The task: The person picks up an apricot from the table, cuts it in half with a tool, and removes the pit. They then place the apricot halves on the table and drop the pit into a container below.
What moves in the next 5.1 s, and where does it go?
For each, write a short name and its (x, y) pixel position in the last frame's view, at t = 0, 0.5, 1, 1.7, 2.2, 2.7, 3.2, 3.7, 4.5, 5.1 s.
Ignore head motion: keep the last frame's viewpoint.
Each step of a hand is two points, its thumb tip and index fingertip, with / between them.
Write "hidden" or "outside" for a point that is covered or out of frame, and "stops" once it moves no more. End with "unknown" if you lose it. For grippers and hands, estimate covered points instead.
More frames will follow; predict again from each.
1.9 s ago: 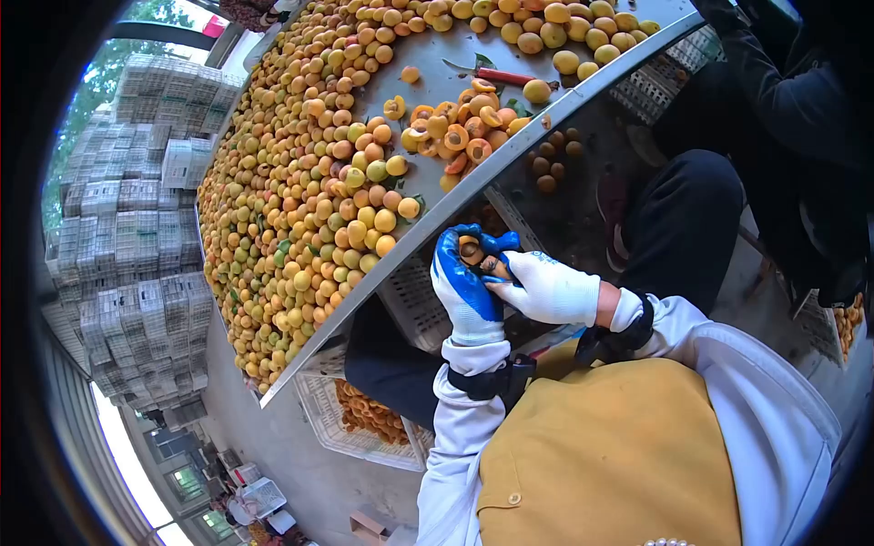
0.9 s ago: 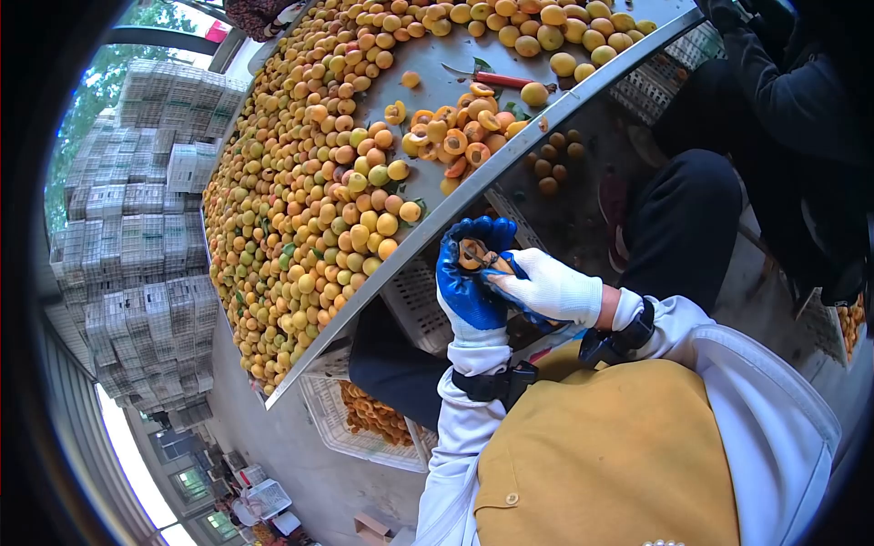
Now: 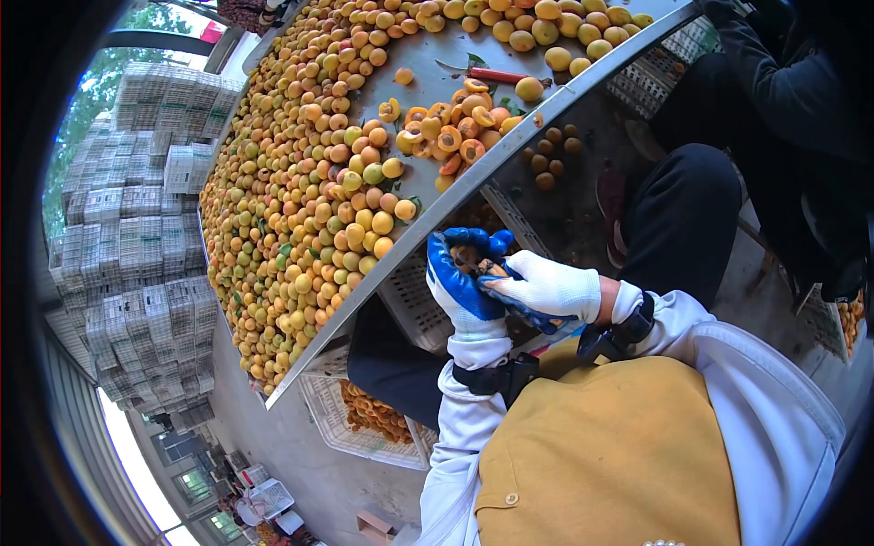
wooden-handled loop pitting tool: (489, 268) (486, 279) (487, 285) (480, 301) (483, 281) (486, 271) (495, 241) (479, 260) (488, 263) (488, 275)
apricot half: (466, 255) (464, 265) (460, 266) (459, 279) hidden hidden hidden hidden hidden hidden
apricot half: hidden hidden hidden hidden hidden hidden (421, 150) (447, 239) (459, 245) (460, 255)
left hand: (432, 240)/(461, 233) (432, 242)/(464, 245) (418, 255)/(468, 248) (430, 242)/(461, 267) (289, 377)/(300, 373) (397, 166)/(388, 129) (428, 144)/(422, 141) (415, 233)/(450, 215) (427, 231)/(463, 227) (429, 233)/(463, 242)
right hand: (482, 285)/(488, 283) (483, 296)/(486, 284) (485, 297)/(486, 316) (486, 308)/(482, 319) (482, 308)/(496, 301) (494, 296)/(505, 276) (498, 267)/(506, 245) (480, 287)/(478, 270) (482, 287)/(491, 271) (486, 296)/(502, 313)

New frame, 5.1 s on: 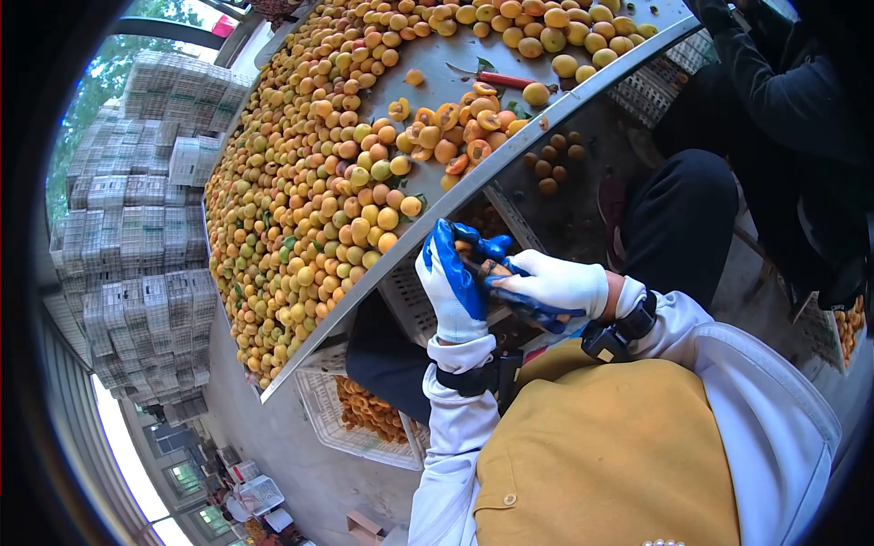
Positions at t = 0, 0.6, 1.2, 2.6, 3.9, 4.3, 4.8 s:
wooden-handled loop pitting tool: (490, 269) (488, 267) (495, 247) (483, 264) (489, 262) (489, 278) (482, 277)
apricot half: (464, 248) (405, 257) hidden hidden hidden hidden hidden
apricot half: hidden hidden hidden (448, 248) (459, 248) (459, 260) (422, 249)
left hand: (435, 225)/(468, 236) (377, 255)/(400, 234) (397, 195)/(389, 191) (413, 231)/(450, 221) (405, 234)/(466, 224) (402, 231)/(471, 246) (365, 242)/(408, 222)
right hand: (488, 289)/(502, 308) (489, 283)/(503, 297) (494, 273)/(502, 260) (483, 288)/(488, 271) (490, 277)/(493, 295) (483, 298)/(496, 310) (484, 292)/(494, 305)

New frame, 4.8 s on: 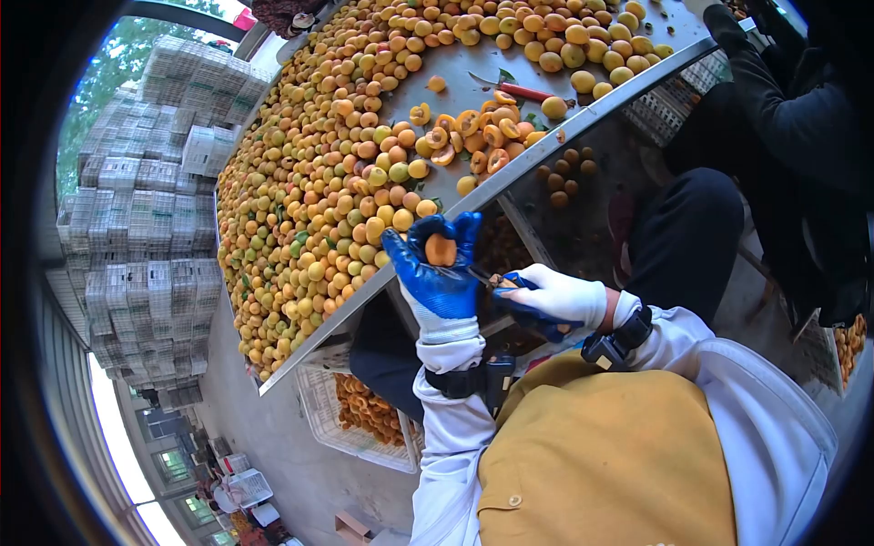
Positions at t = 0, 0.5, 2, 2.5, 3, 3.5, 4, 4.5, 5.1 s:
apricot half: hidden hidden (476, 250) (482, 252) (477, 258) (485, 258) (484, 258) (474, 270) (472, 276)
left hand: (385, 238)/(429, 222) (303, 331)/(296, 331) (452, 242)/(473, 228) (459, 242)/(483, 235) (451, 246)/(476, 238) (459, 245)/(485, 238) (455, 243)/(491, 241) (435, 251)/(479, 254) (433, 257)/(486, 266)
right hand: (497, 295)/(506, 309) (497, 302)/(502, 290) (497, 291)/(510, 285) (498, 292)/(515, 287) (496, 297)/(503, 296) (499, 293)/(515, 289) (505, 281)/(512, 303) (498, 296)/(497, 316) (501, 299)/(519, 328)

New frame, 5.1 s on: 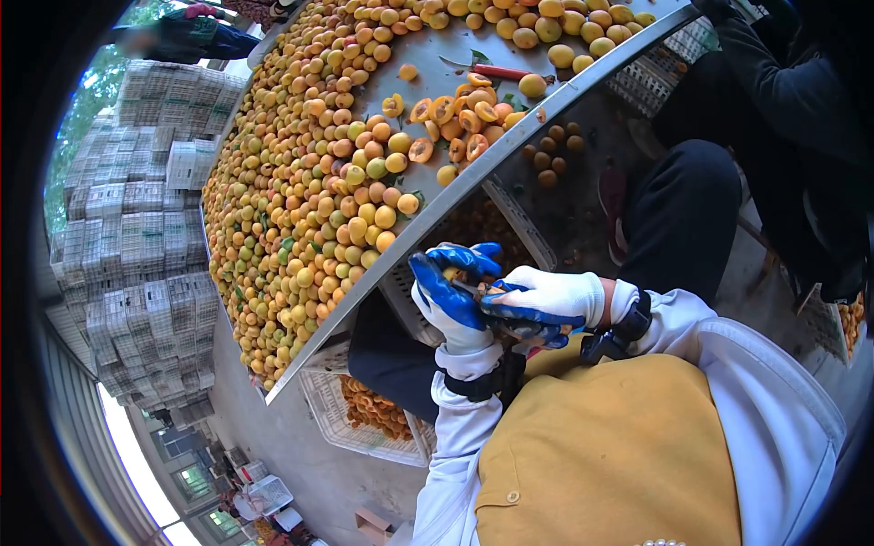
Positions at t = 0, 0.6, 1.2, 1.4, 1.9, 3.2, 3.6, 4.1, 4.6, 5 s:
wooden-handled loop pitting tool: (485, 289) (480, 308) (481, 292) (480, 281) (496, 257) (489, 254) (490, 257) (492, 259) (485, 267) (487, 279)
apricot half: (421, 150) (421, 150) (421, 150) (421, 150) (423, 145) (459, 236) (463, 237) (471, 237) (458, 251) (464, 260)
left hand: (411, 260)/(469, 263) (414, 249)/(449, 269) (298, 361)/(287, 356) (334, 252)/(317, 236) (428, 154)/(407, 140) (430, 228)/(458, 210) (437, 227)/(465, 217) (445, 225)/(472, 223) (425, 231)/(466, 232) (434, 231)/(468, 247)
right hand: (487, 297)/(509, 325) (491, 315)/(491, 335) (485, 313)/(500, 300) (483, 305)/(494, 290) (498, 281)/(514, 269) (484, 278)/(491, 261) (485, 281)/(495, 268) (490, 280)/(500, 271) (484, 275)/(493, 300) (484, 292)/(492, 305)

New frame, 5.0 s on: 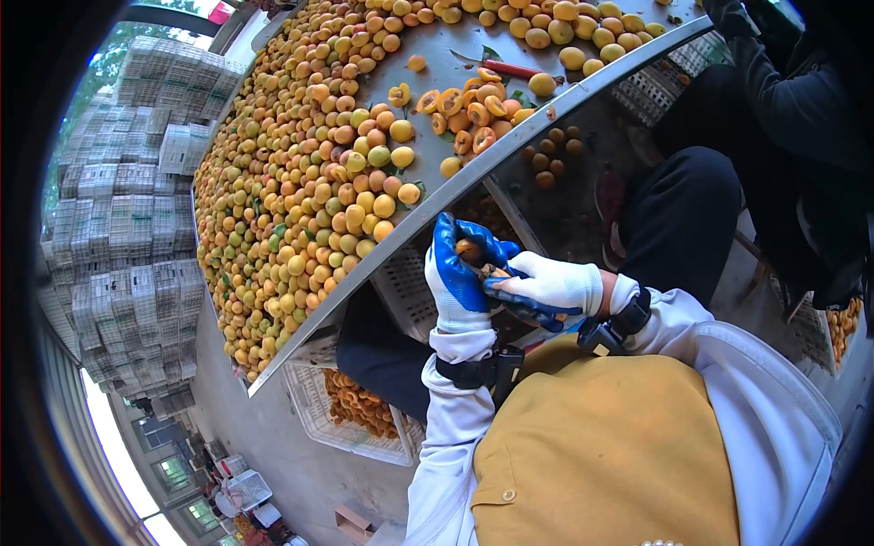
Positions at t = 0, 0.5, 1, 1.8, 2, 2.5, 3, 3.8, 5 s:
wooden-handled loop pitting tool: (490, 272) (487, 285) (491, 264) (501, 251) (501, 254) (493, 246) (500, 234) (499, 247) (494, 262)
apricot half: (468, 251) (468, 262) (303, 344) hidden hidden hidden hidden hidden hidden
yellowish apricot half: (451, 167) (451, 167) (451, 167) (447, 164) (433, 164) (447, 201) (478, 216) (477, 237) (473, 244)
left hand: (439, 219)/(474, 237) (446, 223)/(471, 248) (277, 337)/(297, 324) (456, 164)/(431, 156) (443, 166)/(421, 155) (421, 207)/(438, 181) (455, 223)/(469, 195) (442, 208)/(488, 202) (422, 214)/(477, 222)
right hand: (487, 284)/(493, 298) (490, 287)/(510, 311) (489, 287)/(497, 290) (502, 273)/(513, 261) (502, 277)/(512, 263) (491, 273)/(488, 261) (495, 254)/(497, 254) (492, 264)/(499, 275) (498, 260)/(504, 293)

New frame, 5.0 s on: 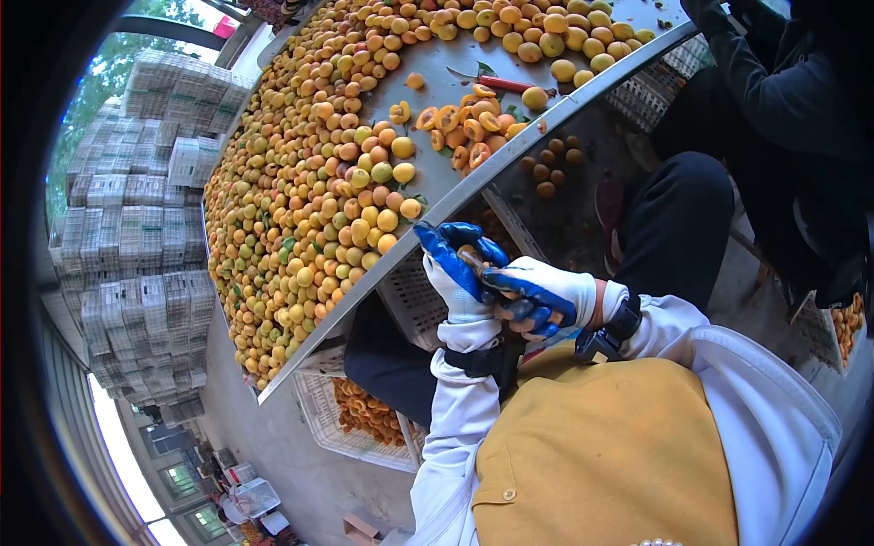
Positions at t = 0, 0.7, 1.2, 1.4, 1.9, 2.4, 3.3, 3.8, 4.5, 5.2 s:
wooden-handled loop pitting tool: (488, 272) (483, 284) (489, 265) (494, 252) (494, 256) (499, 250) (504, 263) (506, 252) (492, 254) (498, 254)
yellowish apricot half: (468, 255) (461, 265) (442, 261) (461, 255) (480, 258) (388, 328) hidden hidden hidden hidden
apricot half: hidden hidden hidden hidden (460, 159) (460, 159) (464, 156) (425, 150) (460, 228) (477, 235)
left hand: (420, 228)/(472, 234) (429, 226)/(468, 244) (397, 245)/(437, 230) (420, 237)/(458, 223) (458, 237)/(479, 227) (370, 313)/(375, 296) (458, 177)/(468, 142) (427, 146)/(425, 148) (434, 227)/(462, 214) (448, 228)/(474, 221)
right hand: (491, 269)/(497, 300) (495, 280)/(510, 307) (483, 289)/(487, 292) (483, 284)/(486, 264) (488, 280)/(493, 254) (492, 277)/(493, 258) (503, 285)/(520, 271) (504, 277)/(511, 259) (489, 276)/(488, 267) (492, 276)/(499, 261)

